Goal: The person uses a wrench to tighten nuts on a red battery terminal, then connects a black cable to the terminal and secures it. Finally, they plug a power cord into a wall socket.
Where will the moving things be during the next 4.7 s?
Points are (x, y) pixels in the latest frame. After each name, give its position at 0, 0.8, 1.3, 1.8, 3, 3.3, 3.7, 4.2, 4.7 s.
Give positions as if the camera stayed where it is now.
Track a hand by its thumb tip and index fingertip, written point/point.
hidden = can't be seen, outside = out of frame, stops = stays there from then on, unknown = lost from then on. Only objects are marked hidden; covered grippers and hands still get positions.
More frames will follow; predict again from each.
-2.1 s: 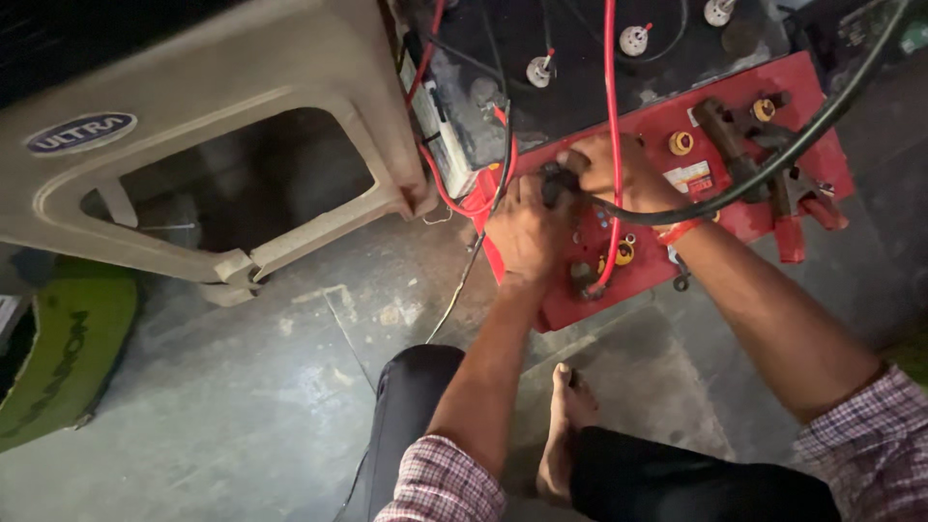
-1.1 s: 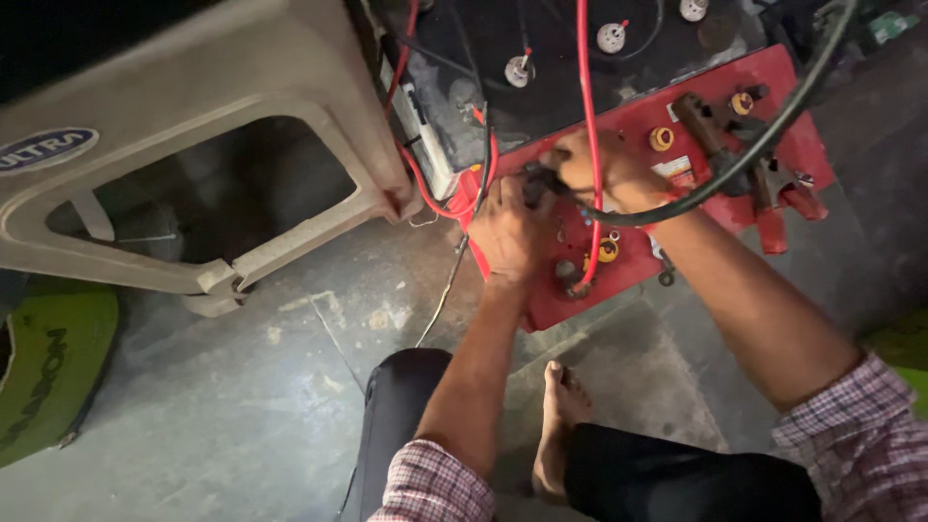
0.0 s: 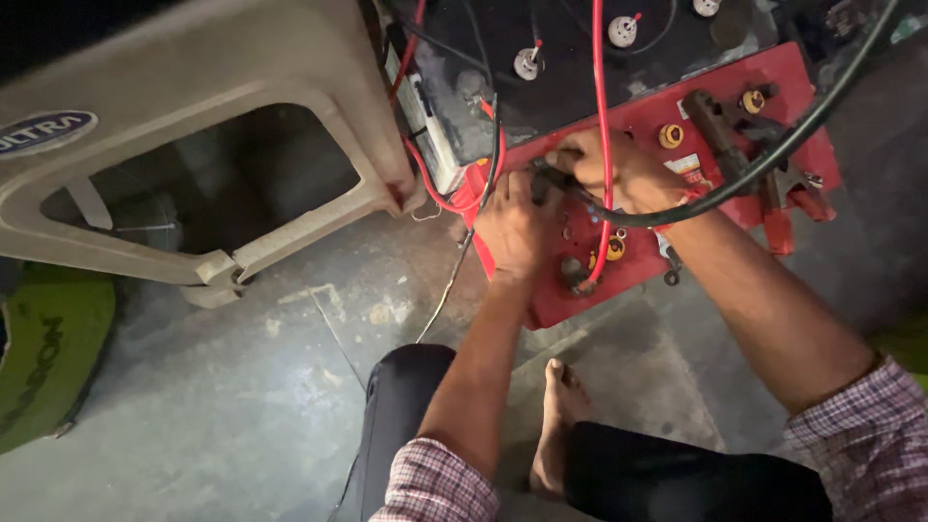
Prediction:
thick black battery cable: (776, 155) (780, 160) (784, 163) (788, 169) (784, 155) (789, 166) (795, 172) (797, 174) (787, 159)
right hand: (553, 165)/(556, 173) (555, 159)/(560, 176) (562, 166)/(553, 170) (559, 165)/(556, 173) (560, 165)/(571, 174) (558, 161)/(559, 167) (562, 166)/(558, 174) (567, 168)/(572, 160) (553, 163)/(553, 170)

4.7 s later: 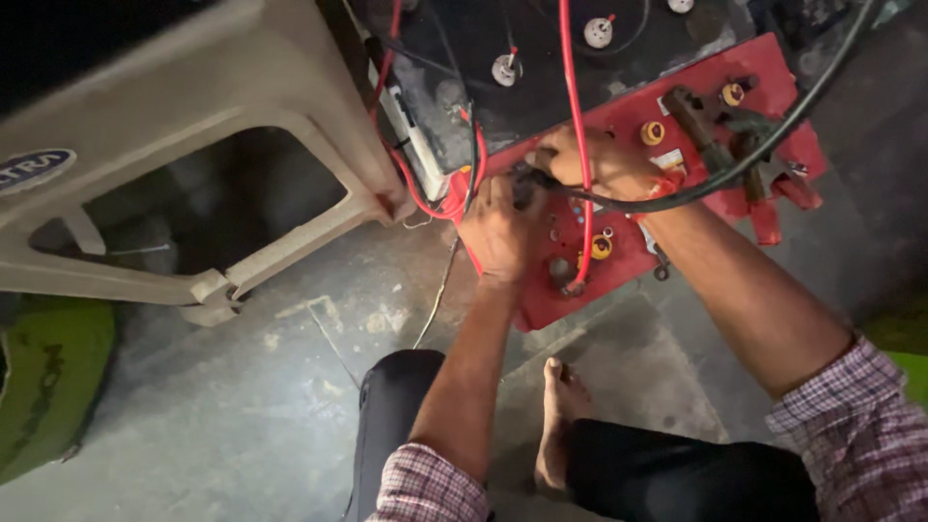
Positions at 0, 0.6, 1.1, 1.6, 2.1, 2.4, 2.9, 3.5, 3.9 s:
silver open-end wrench: (650, 239) (650, 239) (646, 173) (584, 187) (578, 187) (573, 153) (561, 101) (581, 197) (564, 197)
thick black battery cable: (768, 146) (727, 148) (734, 144) (746, 146) (748, 142) (776, 147) (748, 134) (726, 141) (735, 138)
left hand: (535, 186)/(516, 182) (532, 183)/(520, 174) (516, 185)/(518, 160) (512, 188)/(516, 174) (510, 191)/(514, 176) (506, 190)/(510, 175) (502, 189)/(508, 175) (507, 188)/(505, 170) (511, 181)/(507, 181)
right hand: (533, 163)/(534, 170) (650, 206)/(656, 198) (659, 195)/(657, 186) (604, 207)/(605, 203) (585, 205)/(578, 189) (583, 144)/(573, 141) (569, 62)/(574, 74) (593, 215)/(581, 193) (585, 230)/(573, 211)

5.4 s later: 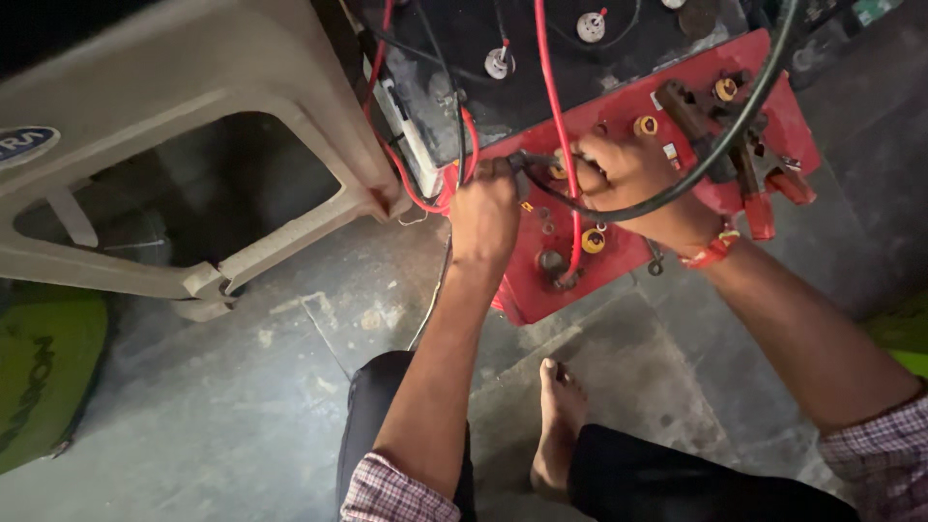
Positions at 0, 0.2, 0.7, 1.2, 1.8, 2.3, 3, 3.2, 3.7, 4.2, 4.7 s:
silver open-end wrench: (558, 162) (561, 167) (508, 108) (556, 135) (558, 143) (526, 100) (648, 211) (645, 207) (691, 303) (604, 322) (594, 334)
long dark ring spanner: (651, 252) (651, 252) (651, 252) (651, 252) (651, 252) (651, 252) (651, 252) (638, 176) (747, 259) (522, 229) (535, 305)
thick black battery cable: (726, 142) (738, 142) (733, 152) (725, 143) (744, 144) (761, 124) (762, 119) (776, 107) stops
left hand: (499, 182)/(501, 175) (497, 184)/(500, 175) (503, 192)/(499, 176) (505, 178)/(504, 170) (504, 180)/(504, 174) (534, 207)/(504, 175) (513, 155)/(517, 147) (539, 198)/(543, 196) (665, 259)/(641, 209) (505, 208)/(506, 175) (508, 194)/(492, 140)
right hand: (574, 180)/(569, 162) (568, 173)/(559, 159) (486, 74)/(503, 88) (571, 114)/(581, 129) (578, 131)/(584, 137) (525, 70)/(534, 86) (652, 216)/(661, 207) (650, 222)/(658, 211) (666, 314)/(645, 315) (586, 332)/(582, 325) (579, 347)/(569, 345)

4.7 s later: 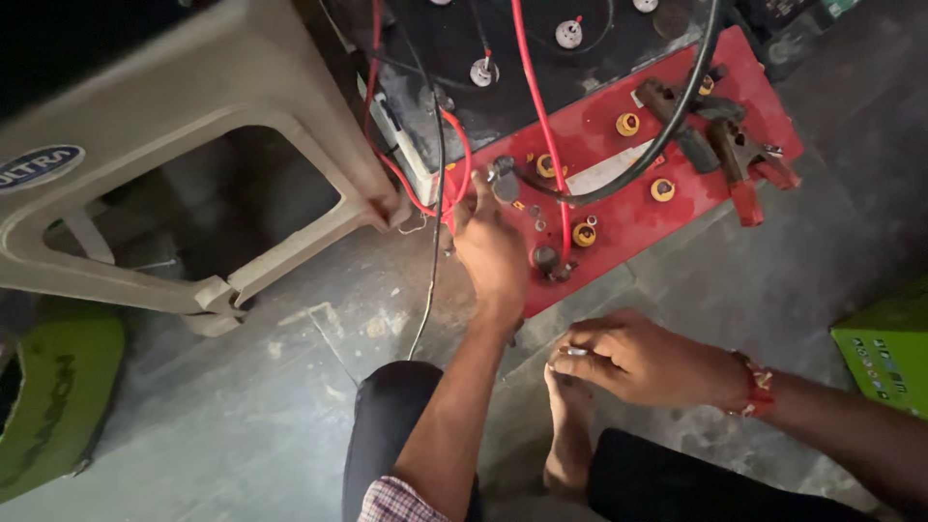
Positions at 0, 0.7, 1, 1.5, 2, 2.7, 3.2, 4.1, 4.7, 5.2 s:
silver open-end wrench: (576, 352) (645, 266) (687, 180) (560, 182) (546, 198) (546, 170) (539, 158) (517, 140) (517, 131) (534, 170)
long dark ring spanner: (515, 326) (527, 307) (528, 307) (524, 302) (520, 297) (496, 300) (500, 293) (474, 242) (495, 288) (467, 328)
left hand: (492, 219)/(474, 169) (499, 205)/(490, 172) (497, 200)/(491, 171) (500, 197)/(495, 176) (498, 196)/(493, 175) (501, 202)/(489, 173) (498, 204)/(490, 175) (510, 214)/(488, 175) (494, 211)/(481, 179) (499, 211)/(478, 170)
right hand: (561, 365)/(553, 363) (631, 285)/(609, 284) (676, 184)/(671, 179) (580, 189)/(573, 174) (567, 222)/(554, 218) (558, 181)/(552, 164) (541, 151)/(540, 155) (495, 114)/(513, 125) (501, 76)/(503, 97) (545, 166)/(538, 160)

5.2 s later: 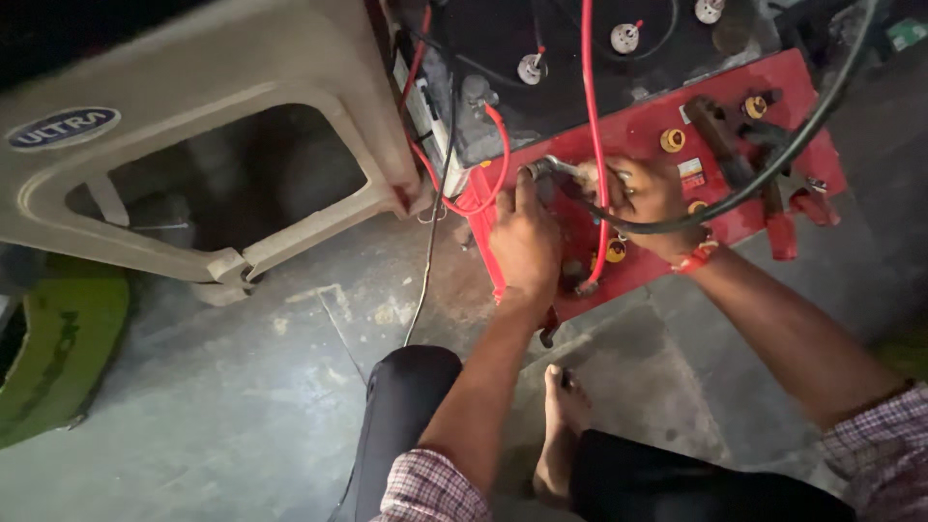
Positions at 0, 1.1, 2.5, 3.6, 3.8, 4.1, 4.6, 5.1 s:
silver open-end wrench: (583, 174) (593, 175) (672, 155) (694, 214) (684, 202) (577, 192) stops
long dark ring spanner: (550, 323) (546, 322) (545, 338) (693, 206) (676, 222) (663, 225) stops
thin power cord with plug: (425, 283) (425, 283) (425, 283) (425, 283) (455, 166) (453, 155) (422, 215) (309, 451)
left hand: (538, 211)/(523, 169) (544, 208)/(525, 166) (522, 198)/(512, 174) (489, 252)/(481, 234) (473, 193)/(441, 163) (465, 176)/(442, 165) (430, 208)/(417, 203) (294, 478)/(302, 479)
right hand: (596, 171)/(587, 165) (611, 172)/(594, 166) (681, 140)/(657, 154) (707, 251)/(706, 246) (698, 243)/(697, 228) (753, 261)/(762, 238) (595, 482)/(605, 485) (485, 499)/(497, 479)

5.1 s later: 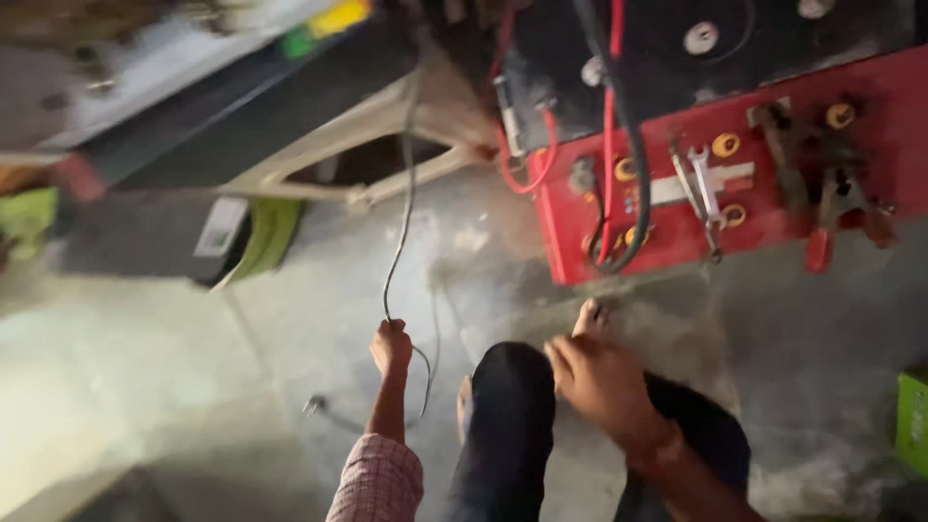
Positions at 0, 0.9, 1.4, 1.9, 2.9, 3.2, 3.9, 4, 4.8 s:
thin power cord with plug: (389, 312) (357, 345) (450, 395) (300, 354) (252, 329) (253, 277) (118, 283) (129, 279) (84, 346)
left hand: (398, 321)/(401, 324) outside outside unknown
right hand: (552, 353)/(561, 345) outside outside unknown

